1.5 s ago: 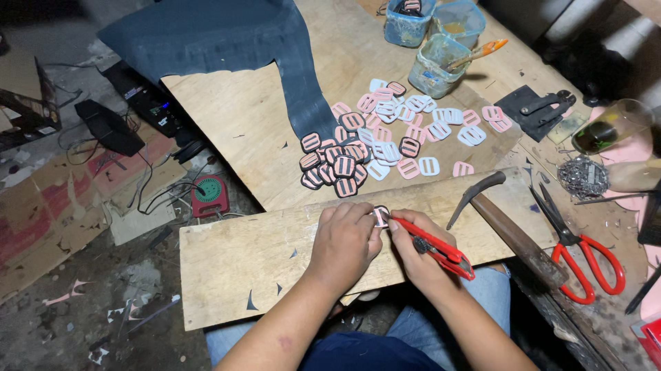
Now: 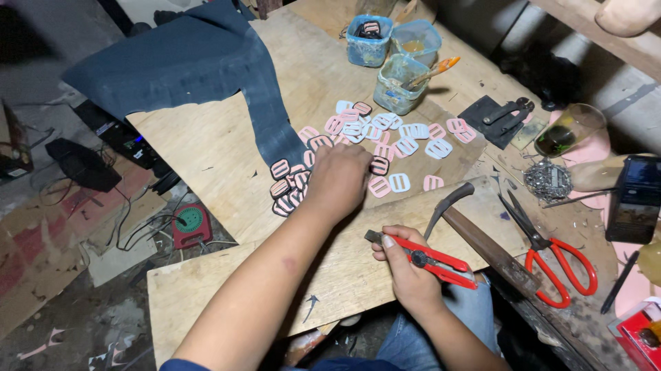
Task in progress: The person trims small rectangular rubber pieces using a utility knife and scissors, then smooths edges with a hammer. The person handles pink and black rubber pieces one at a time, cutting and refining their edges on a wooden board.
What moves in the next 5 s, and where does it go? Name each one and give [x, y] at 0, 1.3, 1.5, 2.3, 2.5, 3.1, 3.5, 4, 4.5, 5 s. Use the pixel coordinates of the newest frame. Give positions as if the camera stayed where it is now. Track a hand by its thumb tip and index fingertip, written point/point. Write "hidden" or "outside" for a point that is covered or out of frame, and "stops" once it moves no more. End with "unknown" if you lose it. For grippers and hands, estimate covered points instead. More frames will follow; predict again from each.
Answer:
red utility knife: [426, 259] [428, 258] [429, 261] [421, 272] [418, 269] [412, 273] [412, 270] [410, 267] [415, 258] [415, 258]
pink and black rubber piece: [379, 165] [353, 235] [356, 225] [396, 210] [408, 216] stops
pink and black rubber piece: [362, 108] [362, 108] [362, 108] [362, 108] [362, 108] [374, 122] [381, 131] [391, 132] [347, 235] [341, 250]
left hand: [361, 169]/[368, 165] [346, 241]/[342, 228] [341, 242]/[339, 232] [384, 205]/[388, 195] [403, 187]/[402, 180] [357, 112]/[360, 114] [362, 102]/[363, 101] [383, 142]/[392, 128] [336, 245]/[342, 235] [344, 269]/[337, 255]
right hand: [389, 240]/[385, 231] [391, 241]/[390, 229] [394, 241]/[392, 229] [378, 257]/[376, 249] [378, 256]/[375, 248] [375, 258]/[374, 251] [375, 255]/[373, 248] [373, 255]/[373, 247] [380, 246]/[376, 239] [377, 249]/[375, 238]

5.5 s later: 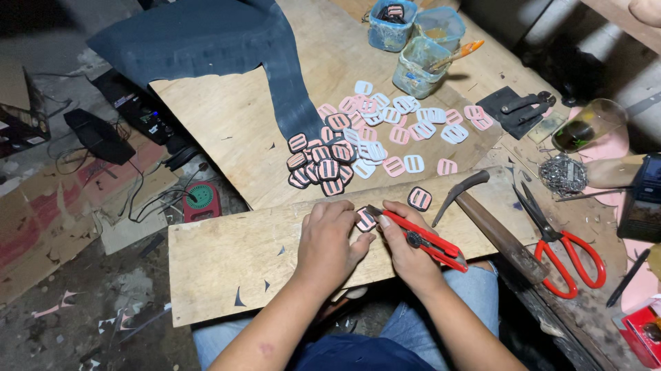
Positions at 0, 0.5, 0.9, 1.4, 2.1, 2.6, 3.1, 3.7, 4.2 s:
red utility knife: [419, 237] [417, 237] [415, 232] [422, 243] [435, 226] [445, 220] [426, 239] [420, 239] [422, 247]
pink and black rubber piece: [366, 220] [366, 218] [364, 218] [369, 217] [365, 219] [378, 240] [371, 219] stops
left hand: [366, 238]/[357, 222] [365, 232]/[362, 221] [364, 232]/[363, 223] [369, 232]/[367, 220] [358, 236]/[359, 218] [366, 257]/[380, 240] [366, 234]/[365, 220] stops
right hand: [386, 222]/[387, 205] [384, 222]/[384, 208] [377, 217]/[379, 209] [383, 227]/[383, 218] [406, 207]/[397, 194] [418, 199]/[409, 185] [392, 222]/[391, 208] [385, 223]/[386, 212] [385, 228]/[386, 216]

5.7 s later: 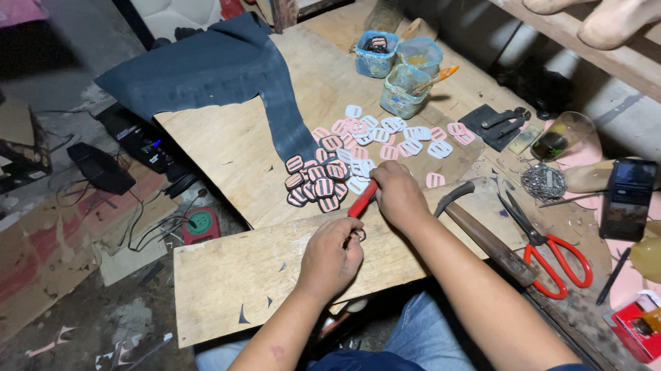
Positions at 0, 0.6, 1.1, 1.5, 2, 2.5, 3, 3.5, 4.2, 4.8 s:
red-handled scissors: [537, 239] [536, 239] [568, 227] [431, 287] [386, 335] [437, 328] [402, 312] [393, 319] stops
pink and black rubber piece: [357, 234] [358, 241] [353, 240] [348, 240] [348, 240] [348, 240] [353, 243] [346, 258] stops
left hand: [353, 239]/[358, 227] [354, 244]/[357, 231] [355, 255]/[363, 245] [399, 278]/[391, 244] [377, 301]/[373, 303] [357, 292]/[342, 301] [351, 246]/[344, 238] [340, 257]/[344, 263] [340, 256]/[341, 252] [338, 258]/[342, 248]
right hand: [379, 184]/[372, 175] [558, 247]/[556, 234] [589, 244]/[600, 235] [449, 295]/[423, 297] [462, 360]/[382, 365] [482, 355]/[426, 357] [422, 323]/[386, 324] [410, 333]/[382, 331] [409, 333]/[381, 329] [409, 325]/[386, 338]

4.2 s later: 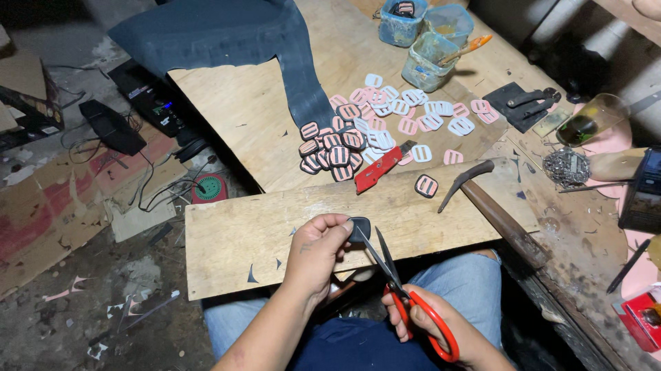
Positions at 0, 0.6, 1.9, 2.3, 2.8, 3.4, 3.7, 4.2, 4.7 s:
left hand: [350, 226]/[351, 223] [349, 228]/[353, 219] [347, 226]/[351, 219] [346, 224]/[351, 217] [348, 222]/[352, 216] [346, 225]/[353, 223] [347, 227]/[354, 223] [350, 230]/[351, 222] [335, 218]/[340, 222]
right hand: [414, 305]/[385, 300] [414, 297]/[390, 309] [394, 299]/[387, 311] [410, 296]/[392, 315] [407, 302]/[395, 314] [399, 303]/[392, 313] [398, 307]/[399, 319] [400, 303]/[389, 311] [408, 292]/[387, 312]

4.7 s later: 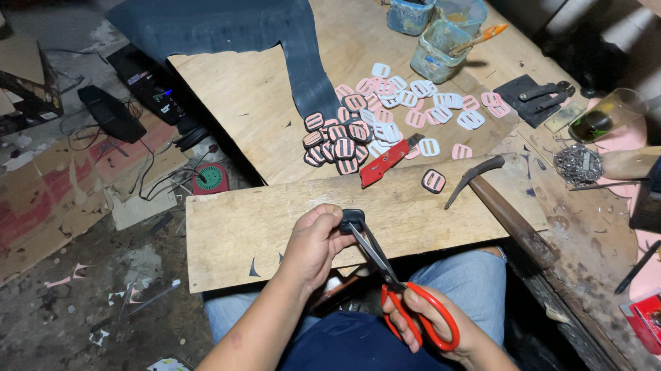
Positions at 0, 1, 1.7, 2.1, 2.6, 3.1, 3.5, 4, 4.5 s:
red-handled scissors: [395, 284] [394, 278] [397, 275] [405, 282] [399, 280] [394, 272] [386, 271] [395, 276] [403, 281]
pink and black rubber piece: [352, 221] [356, 222] [360, 226] [355, 215] [358, 220] [359, 214] [359, 213] [363, 217] [365, 225]
left hand: [338, 214]/[343, 217] [344, 210]/[350, 221] [350, 212]/[357, 222] [349, 219]/[342, 209] [345, 211]/[353, 217] [343, 209]/[354, 213] [344, 208]/[354, 214] [349, 209]/[358, 215] [353, 215]/[363, 224]
right hand: [411, 290]/[389, 309] [400, 289]/[390, 300] [401, 296]/[406, 305] [413, 297]/[397, 302] [406, 290]/[395, 300] [399, 285]/[391, 296] [390, 285]/[384, 296] [403, 285]/[391, 302] [409, 293]/[401, 304]

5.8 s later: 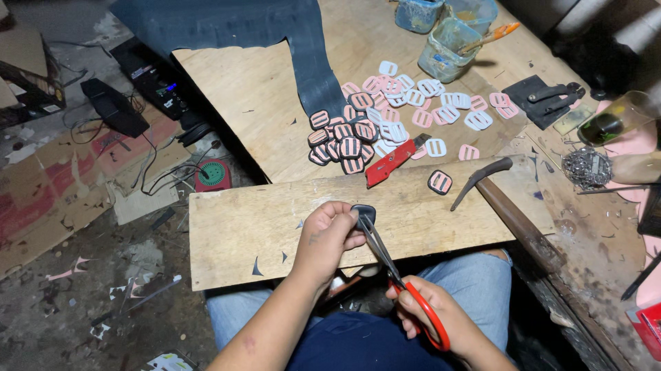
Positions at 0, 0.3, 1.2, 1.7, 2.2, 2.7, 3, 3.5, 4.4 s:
red-handled scissors: [397, 279] [394, 278] [399, 276] [415, 278] [414, 276] [413, 273] [431, 259] [493, 168] [497, 168]
left hand: [352, 214]/[358, 213] [344, 210]/[351, 214] [349, 215]/[359, 212] [365, 225]/[368, 206] [364, 227]/[370, 213] [359, 226]/[367, 211] [356, 218]/[361, 206] [365, 227]/[362, 207] [371, 230]/[371, 216]
right hand: [400, 295]/[390, 298] [407, 289]/[388, 300] [403, 296]/[405, 305] [407, 302]/[424, 292] [409, 299]/[426, 288] [409, 298]/[429, 289] [425, 285]/[452, 266] [497, 187]/[510, 178] [380, 231]/[379, 218]

